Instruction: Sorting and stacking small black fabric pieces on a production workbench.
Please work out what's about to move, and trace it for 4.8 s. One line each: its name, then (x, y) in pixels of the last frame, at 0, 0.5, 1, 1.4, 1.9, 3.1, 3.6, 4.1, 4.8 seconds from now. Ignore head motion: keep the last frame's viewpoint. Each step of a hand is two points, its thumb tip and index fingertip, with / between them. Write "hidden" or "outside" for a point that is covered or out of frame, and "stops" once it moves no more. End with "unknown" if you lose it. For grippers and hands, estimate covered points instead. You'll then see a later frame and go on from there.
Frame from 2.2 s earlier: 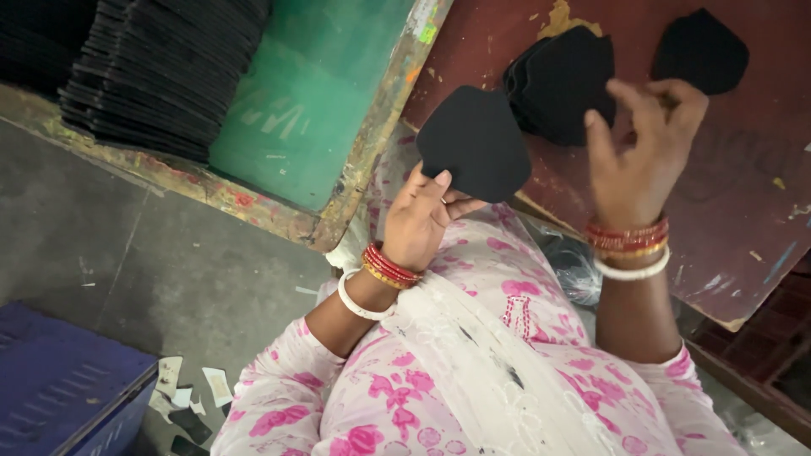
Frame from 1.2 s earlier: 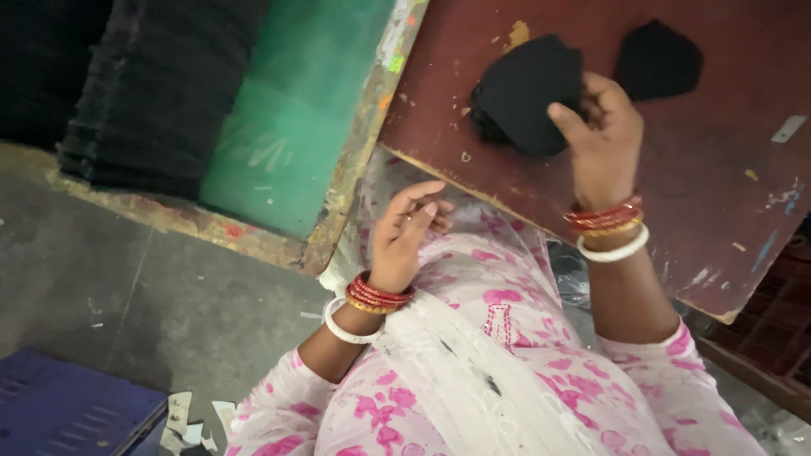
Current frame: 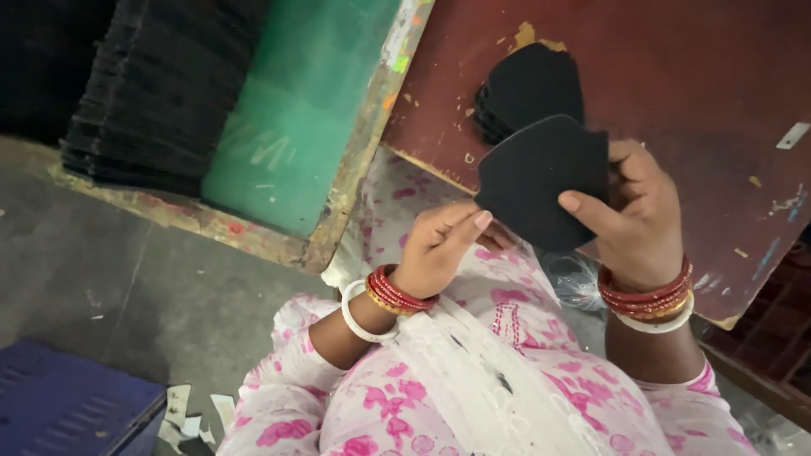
black fabric piece: (542, 181) (540, 204) (547, 211) (520, 188) (529, 87) hidden hidden hidden hidden
stack of black fabric pieces: (525, 94) (525, 94) (525, 94) (525, 94) (525, 94) (530, 114) (526, 119) (520, 136) (522, 134)
left hand: (482, 217)/(502, 232) (473, 220)/(496, 205) (473, 222)/(480, 176) (476, 219)/(492, 198) (468, 166)/(458, 129) (509, 137)/(506, 49) (508, 153)/(483, 60) (503, 159)/(497, 94) (506, 165)/(499, 98)
right hand: (561, 198)/(580, 158) (560, 214)/(580, 197) (580, 232)/(571, 242) (553, 195)/(554, 164) (577, 94)/(609, 51) (530, 148)/(550, 57) (524, 159)/(574, 56) (519, 164)/(536, 90) (522, 163)/(541, 93)

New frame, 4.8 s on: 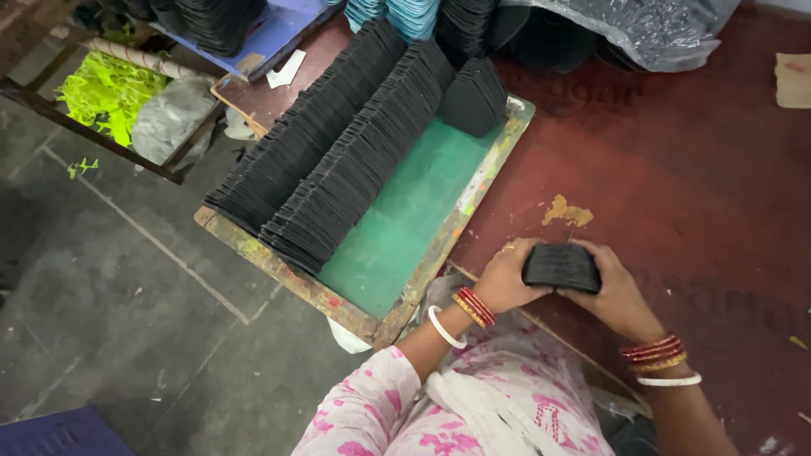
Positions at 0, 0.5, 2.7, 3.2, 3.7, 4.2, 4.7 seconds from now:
stack of black fabric pieces: (561, 267) (559, 270) (457, 138) (457, 138) (457, 138) (457, 138) hidden
bunch of black fabric pieces: hidden hidden hidden hidden hidden (602, 170) (530, 264)
left hand: (549, 291)/(543, 240) (548, 291)/(544, 226) (509, 295)/(518, 278) (506, 294)/(516, 279) (507, 294)/(518, 273) (511, 306)/(522, 282) (517, 293)/(524, 278)

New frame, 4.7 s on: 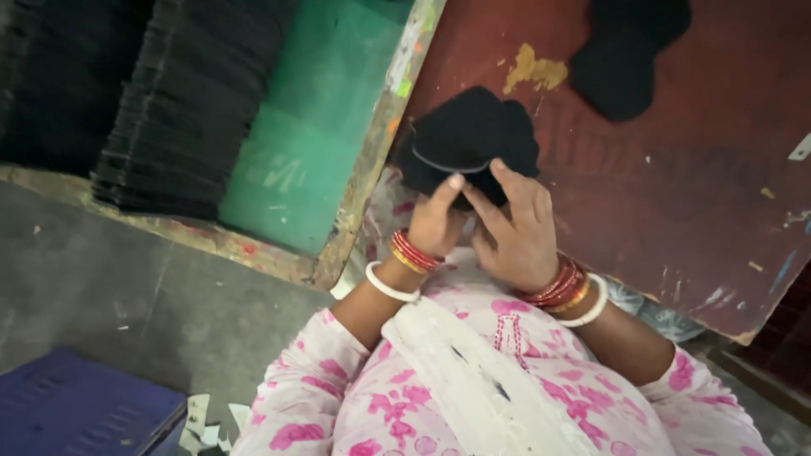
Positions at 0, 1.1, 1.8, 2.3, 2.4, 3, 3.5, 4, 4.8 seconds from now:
bunch of black fabric pieces: (466, 142) (463, 193) (453, 191) (445, 181) (446, 180) (475, 189) (453, 178) stops
black fabric piece: hidden (551, 138) (514, 150) (514, 150) (514, 150) hidden hidden hidden hidden
left hand: (456, 179)/(463, 158) (442, 215)/(446, 175) (440, 208)/(446, 176) (428, 216)/(465, 195) (438, 230)/(458, 187) (441, 215)/(452, 189) (450, 216)/(422, 155) (448, 212)/(428, 158) (433, 195)/(427, 167)
right hand: (485, 221)/(471, 185) (593, 134)/(607, 121) (579, 150)/(592, 116) (440, 232)/(448, 185) (446, 225)/(449, 182) (568, 135)/(589, 108) (484, 177)/(496, 168) (491, 191)/(505, 168) (596, 131)/(600, 99)

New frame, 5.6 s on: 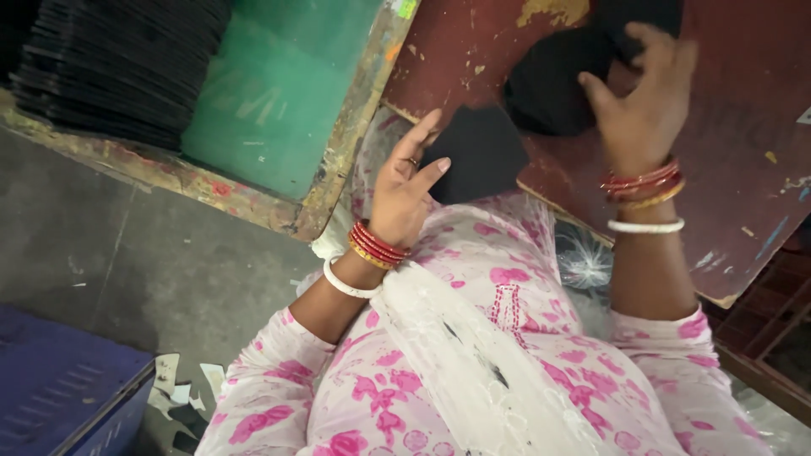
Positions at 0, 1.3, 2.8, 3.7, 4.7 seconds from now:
few black fabric pieces: hidden hidden hidden outside (494, 129)
left hand: (447, 168)/(436, 116) (489, 174)/(487, 119) (456, 154)/(470, 154) (436, 180)/(435, 143) (453, 171)/(454, 201)
right hand: (589, 75)/(624, 32) (589, 102)/(609, 102) (586, 131)/(607, 91) outside (549, 148)/(562, 132)

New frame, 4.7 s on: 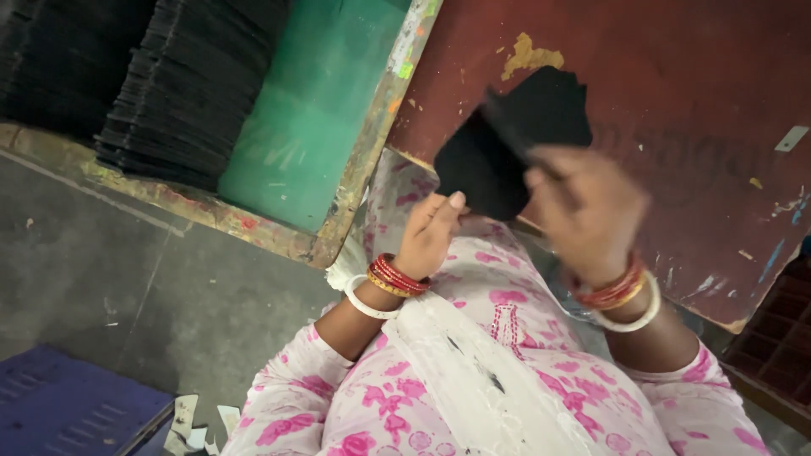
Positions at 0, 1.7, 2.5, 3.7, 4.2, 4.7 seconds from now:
stack of black fabric pieces: (547, 109) (523, 133) (534, 122) outside outside outside
left hand: (455, 200)/(457, 227) (525, 165)/(500, 63) (527, 154)/(517, 63) (428, 192)/(418, 150) (440, 173)/(437, 143) (457, 174)/(465, 148)
right hand: (534, 176)/(543, 162) (540, 142)/(556, 75) (537, 142)/(576, 71) outside outside outside

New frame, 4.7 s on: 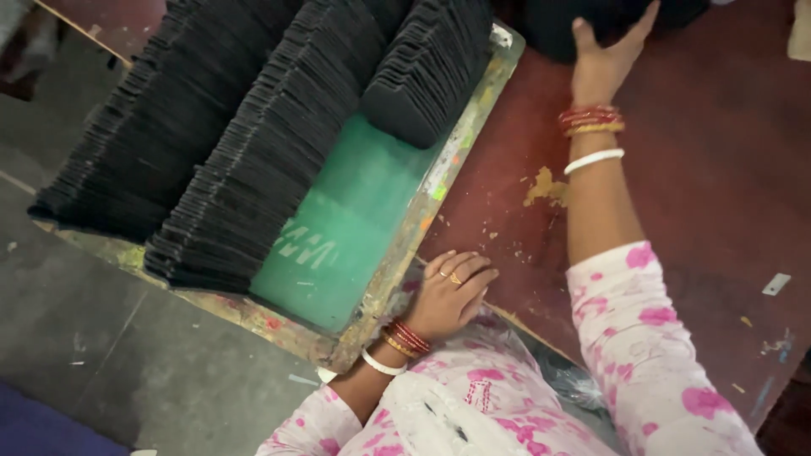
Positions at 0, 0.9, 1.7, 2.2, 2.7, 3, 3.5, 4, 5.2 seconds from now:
bunch of black fabric pieces: hidden (536, 283) (520, 286) (499, 275) (505, 284) (488, 273) (497, 283) (480, 275) (503, 276)
black fabric piece: hidden hidden (553, 315) (607, 280) (585, 299) (585, 299) (585, 299) hidden hidden
black fabric piece: hidden hidden hidden hidden (528, 292) (518, 307) (580, 267) hidden hidden
black fabric piece: hidden hidden hidden hidden hidden hidden (514, 290) (577, 262) (566, 264)
left hand: (483, 290)/(494, 270) (486, 282)/(497, 282) (483, 291)/(499, 279) (465, 288)/(480, 276) (475, 299)/(486, 280) (468, 292)/(481, 277) (464, 290)/(476, 279) (460, 288)/(473, 274) (469, 291)/(481, 272)
right hand: (575, 24)/outside (569, 273)/(591, 240) (575, 305)/(596, 304) (615, 274)/(635, 271) (544, 311)/(574, 292) (533, 322)/(554, 318) (580, 287)/(591, 277) (597, 261)/(621, 258) (642, 306)/(649, 308)

